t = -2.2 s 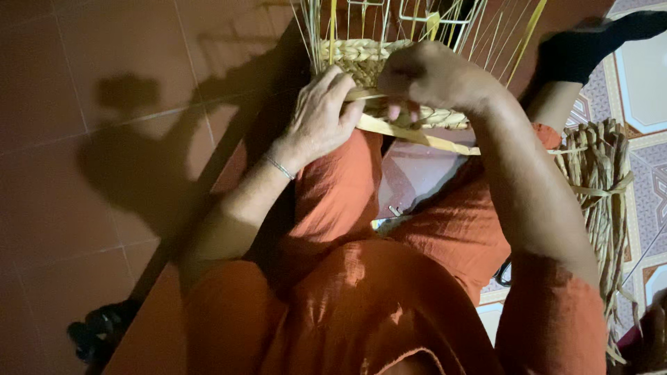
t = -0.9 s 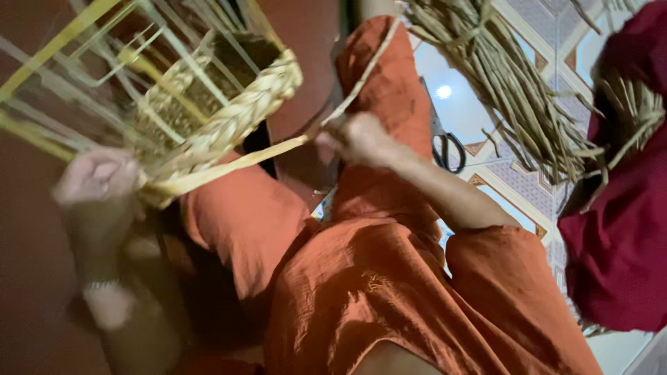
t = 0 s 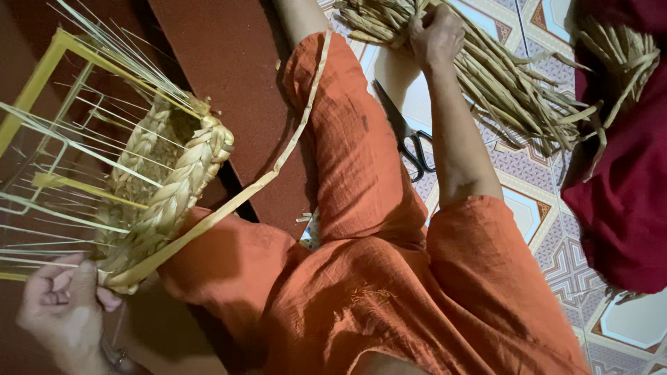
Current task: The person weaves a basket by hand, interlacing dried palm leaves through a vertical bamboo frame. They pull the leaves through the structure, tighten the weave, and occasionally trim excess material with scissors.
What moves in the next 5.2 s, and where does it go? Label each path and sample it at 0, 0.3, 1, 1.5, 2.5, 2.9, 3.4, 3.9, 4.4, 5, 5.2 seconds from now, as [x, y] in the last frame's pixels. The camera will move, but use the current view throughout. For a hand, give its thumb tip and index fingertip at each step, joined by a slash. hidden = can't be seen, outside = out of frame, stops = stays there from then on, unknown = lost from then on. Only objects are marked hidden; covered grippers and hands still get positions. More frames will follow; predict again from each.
woven basket with upright frame: [141, 172] [146, 172] [141, 169] [137, 172] [87, 209] [93, 212] [91, 218] [102, 208] [112, 194] [100, 205] [105, 197]
long tapering dried leaf strip: [273, 174] [276, 175] [275, 173] [271, 174] [207, 202] [199, 217] [214, 212] [180, 210] [218, 216] [234, 183] [235, 186]
wide blunt-ended dried leaf strip: hidden hidden [441, 49] [384, 81] [104, 236] [167, 207] [121, 238] [127, 227] [119, 211] [183, 188] [177, 199]
left hand: [87, 264]/[84, 267] [90, 265]/[85, 267] [87, 264]/[82, 262] [79, 263]/[73, 264] [78, 269]/[67, 268] [109, 279]/[96, 290] [89, 252]/[28, 251] [107, 255]/[106, 236] [110, 237]/[107, 222] [99, 230]/[89, 240] [101, 230]/[75, 225]
right hand: [418, 18]/[428, 23] [419, 42]/[427, 39] [445, 64]/[442, 70] [382, 58]/[383, 56] [117, 226]/[143, 209] [111, 243]/[119, 232] [138, 260]/[126, 251] [131, 208]/[125, 204] [98, 224]/[101, 207] [127, 229]/[134, 207] [143, 259]/[119, 239]

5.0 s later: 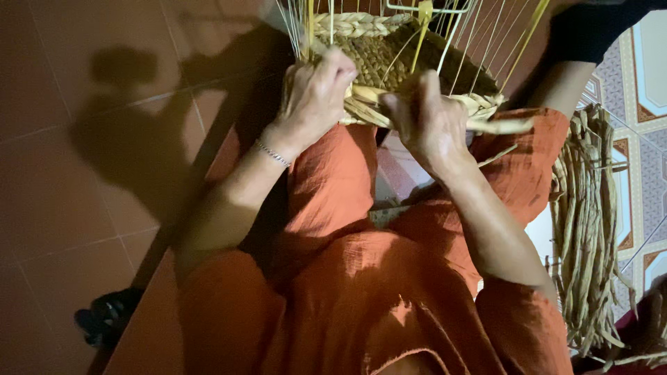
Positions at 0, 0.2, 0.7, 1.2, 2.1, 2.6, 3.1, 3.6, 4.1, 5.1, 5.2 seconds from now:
woven basket with upright frame: [394, 60] [396, 59] [397, 60] [391, 65] [405, 64] [416, 65] [413, 62] [425, 60] [410, 64] [411, 58] [412, 55]
long tapering dried leaf strip: [490, 159] [485, 161] [422, 99] [552, 92] [433, 97] [519, 97] [454, 136] [467, 129] [461, 131] [450, 111] [509, 140]
wide blunt-ended dried leaf strip: [459, 122] [463, 126] [453, 101] [421, 114] [442, 148] [393, 111] [418, 148] [402, 148] [397, 148] [422, 147] [419, 148]
thin dried leaf strip: hidden hidden hidden hidden hidden hidden hidden [573, 193] [550, 202] [446, 100] [416, 96]
left hand: [351, 66]/[345, 65] [349, 67]/[359, 48] [353, 109]/[378, 72] [362, 91]/[378, 81] [380, 88]/[386, 69] [383, 81]/[377, 78] [368, 64]/[371, 53] [373, 71]/[371, 62] [364, 73]/[363, 61] [371, 87]/[368, 87] [369, 97]/[363, 97]
right hand: [386, 95]/[411, 90] [385, 127]/[417, 104] [448, 100]/[457, 92] [427, 86]/[432, 68] [436, 102]/[433, 81] [399, 86]/[423, 94] [517, 185]/[523, 197] [565, 200]/[580, 200] [572, 203]/[579, 207] [452, 115]/[467, 122] [416, 97]/[433, 106]

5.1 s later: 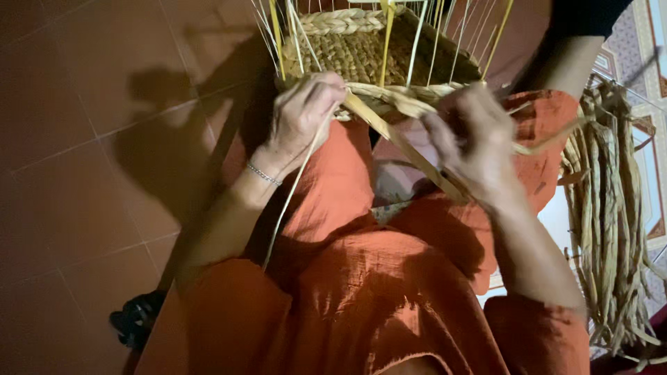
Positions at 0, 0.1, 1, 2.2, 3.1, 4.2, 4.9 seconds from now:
woven basket with upright frame: [375, 57] [375, 55] [371, 59] [364, 60] [355, 58] [358, 58] [359, 53]
long tapering dried leaf strip: [422, 104] [485, 126] [451, 114] [484, 122] [405, 134] [401, 125] [407, 99]
wide blunt-ended dried leaf strip: [401, 144] [397, 145] [376, 123] [373, 42] [391, 102] [441, 101] [417, 96]
thin dried leaf strip: [417, 94] [386, 94] [420, 100] [392, 110] [395, 123] [386, 116] [404, 93]
left hand: [341, 92]/[338, 93] [341, 102]/[334, 103] [344, 73]/[356, 51] [369, 73]/[358, 73] [361, 66]/[356, 57] [376, 73]/[371, 78] [373, 113]/[390, 87]
right hand: [424, 108]/[441, 113] [385, 96]/[404, 102] [393, 146]/[398, 126] [402, 64]/[393, 49] [431, 92]/[425, 98] [413, 127]/[426, 127] [424, 84]/[425, 83]

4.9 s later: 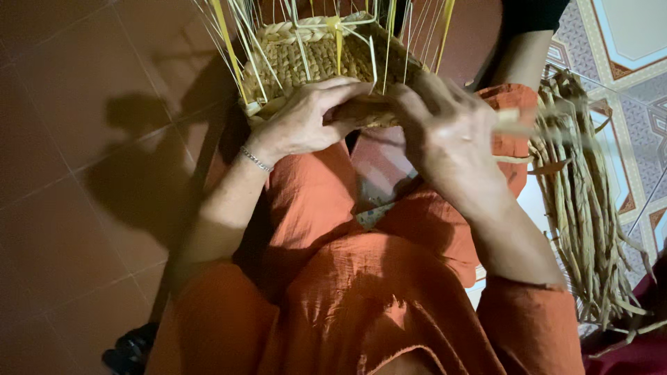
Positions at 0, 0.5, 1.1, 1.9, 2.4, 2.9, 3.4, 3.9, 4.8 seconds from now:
woven basket with upright frame: [333, 65] [329, 70] [330, 66] [334, 72] [327, 68] [329, 68] [319, 70] stops
long tapering dried leaf strip: [383, 106] [386, 87] [474, 106] [448, 135] [434, 152] [414, 122] [395, 129] [396, 123] [397, 140]
wide blunt-ended dried leaf strip: [391, 102] [412, 145] [391, 137] [403, 104] [392, 95] [396, 83] [387, 104] [402, 96] [394, 114]
thin dried leaf strip: [380, 100] [391, 82] [468, 110] [451, 120] [441, 125] [395, 101] [386, 118] [397, 112] [380, 97]
left hand: [351, 120]/[366, 95] [363, 103]/[357, 94] [347, 79]/[339, 79] [361, 89]/[377, 73] [386, 116]/[359, 113] [370, 93]/[367, 88] [357, 78]/[349, 60] [368, 80]/[377, 75] [381, 111]/[376, 92]
right hand: [394, 90]/[395, 89] [408, 85]/[406, 70] [372, 96]/[403, 93] [423, 102]/[439, 95] [416, 80]/[424, 84] [407, 83]/[442, 77] [408, 101]/[421, 113] [401, 136]/[413, 123] [405, 92]/[413, 90]

